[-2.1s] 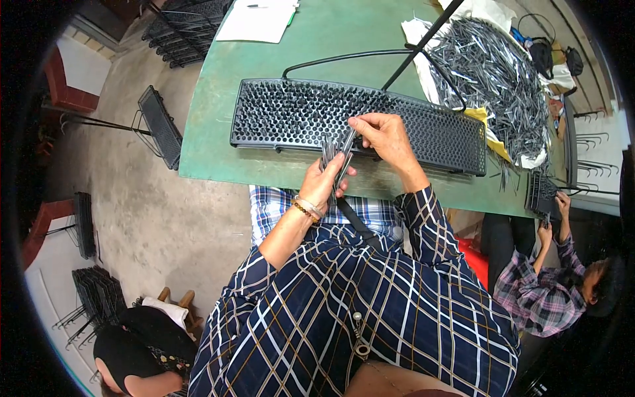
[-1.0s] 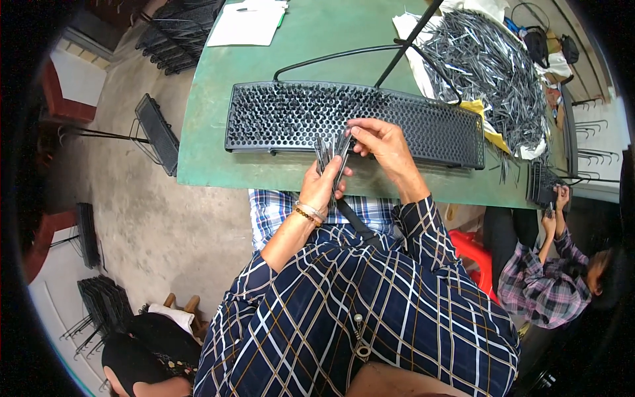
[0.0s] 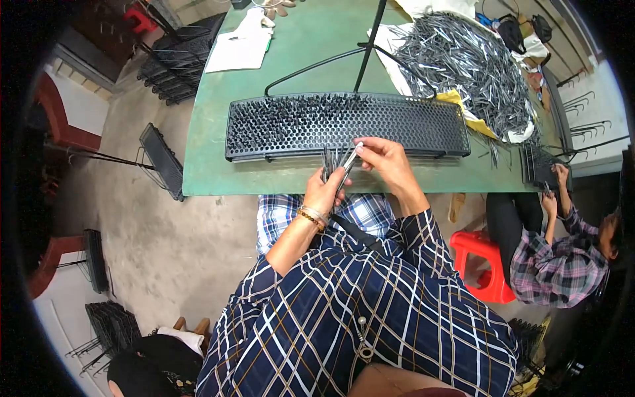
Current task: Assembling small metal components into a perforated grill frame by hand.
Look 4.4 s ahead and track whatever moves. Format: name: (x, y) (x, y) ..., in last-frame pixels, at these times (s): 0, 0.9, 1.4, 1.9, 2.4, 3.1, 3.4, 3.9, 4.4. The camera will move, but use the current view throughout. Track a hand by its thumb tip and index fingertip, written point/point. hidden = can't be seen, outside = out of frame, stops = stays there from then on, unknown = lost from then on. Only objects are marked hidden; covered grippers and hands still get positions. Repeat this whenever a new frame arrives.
bundle of thin metal clips: (335, 169) (323, 167) (324, 163) (325, 166) (324, 167) (326, 163) (324, 165) (324, 169) (331, 167)
right hand: (359, 149)/(355, 143) (326, 117)/(322, 112) (336, 116)/(333, 107) (341, 120)/(337, 114) (323, 125)/(319, 117) (343, 128)/(341, 128) (336, 111)/(335, 107) (331, 123)/(331, 116) (340, 137)/(340, 137)

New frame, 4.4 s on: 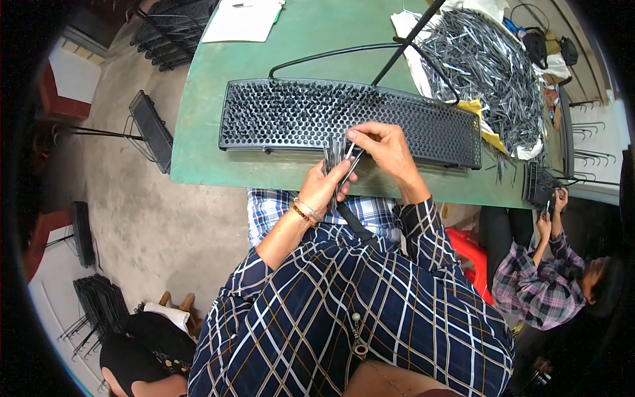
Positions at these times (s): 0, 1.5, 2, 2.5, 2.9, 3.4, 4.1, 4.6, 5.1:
bundle of thin metal clips: (336, 165) (335, 164) (332, 163) (317, 164) stops
left hand: (347, 162)/(352, 161) (348, 164)/(352, 162) (344, 166)/(349, 162) (333, 165)/(336, 164) (331, 163)/(337, 160) stops
right hand: (352, 135)/(351, 133) (350, 116)/(353, 104) (343, 131)/(340, 130) (330, 110)/(330, 102) (324, 122)/(321, 110) (325, 123)/(325, 113) (347, 111)/(345, 106) (343, 129)/(339, 125) (348, 125)/(344, 121)

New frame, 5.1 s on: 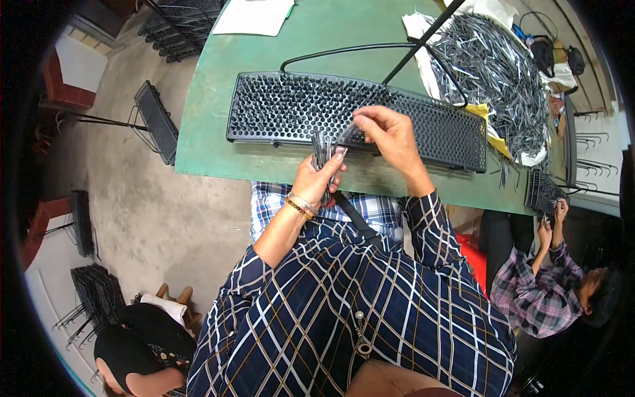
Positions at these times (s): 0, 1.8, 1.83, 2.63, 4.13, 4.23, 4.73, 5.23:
bundle of thin metal clips: (324, 159) (191, 139) (191, 140) (206, 154) (323, 176) stops
thin metal clip: hidden hidden hidden hidden (341, 171) (343, 172) (352, 120) hidden
left hand: (340, 155)/(343, 156) (208, 132)/(200, 124) (203, 132)/(194, 125) (198, 136)/(203, 133) (341, 169)/(345, 167) (340, 169)/(345, 167) (332, 161)/(336, 162) (333, 166)/(339, 165)
right hand: (357, 122)/(353, 118) (353, 114)/(352, 109) (352, 114)/(351, 109) (357, 112)/(354, 108) (343, 151)/(339, 150) (346, 153)/(342, 153) (361, 110)/(357, 105) (351, 112)/(349, 104)

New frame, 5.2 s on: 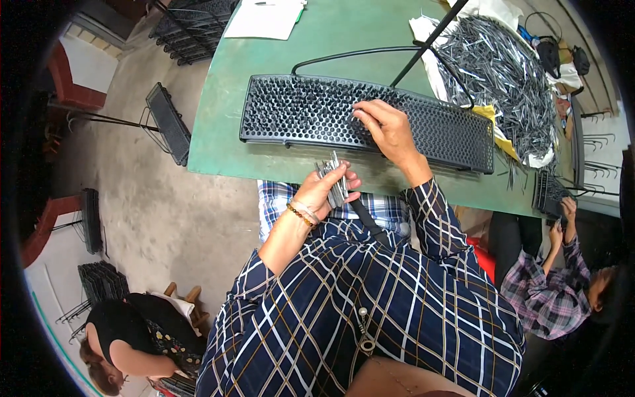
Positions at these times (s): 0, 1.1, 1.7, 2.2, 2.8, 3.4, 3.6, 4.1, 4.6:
bundle of thin metal clips: (333, 180) (332, 175) (323, 174) (322, 177) (319, 175) (319, 173) (325, 172) stops
left hand: (343, 167)/(348, 165) (345, 169)/(348, 165) (331, 159)/(336, 159) (333, 169)/(337, 166) (328, 167)/(331, 162) (326, 166)/(329, 161) (334, 165)/(335, 160) (333, 165)/(332, 158) (335, 162)/(338, 157)
right hand: (360, 114)/(358, 106) (340, 146)/(341, 148) (327, 107)/(326, 102) (319, 121)/(320, 114) (322, 124)/(322, 116) (329, 141)/(326, 126) (333, 115)/(333, 97) (329, 122)/(329, 112) (344, 132)/(342, 128)

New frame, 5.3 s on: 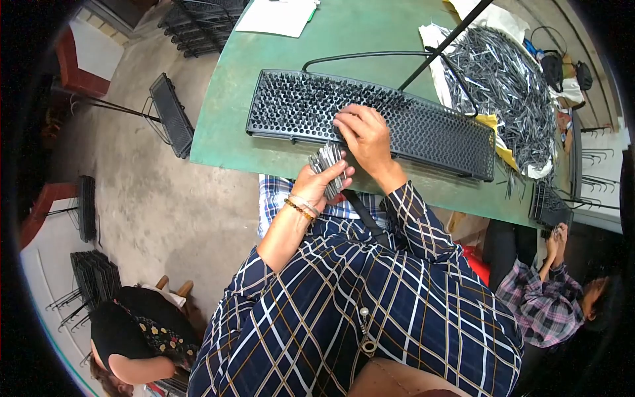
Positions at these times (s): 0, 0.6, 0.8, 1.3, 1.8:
right hand: (342, 122)/(341, 114) (361, 113)/(359, 105) (354, 112)/(354, 102) (345, 119)/(347, 115) (346, 119)/(348, 115)

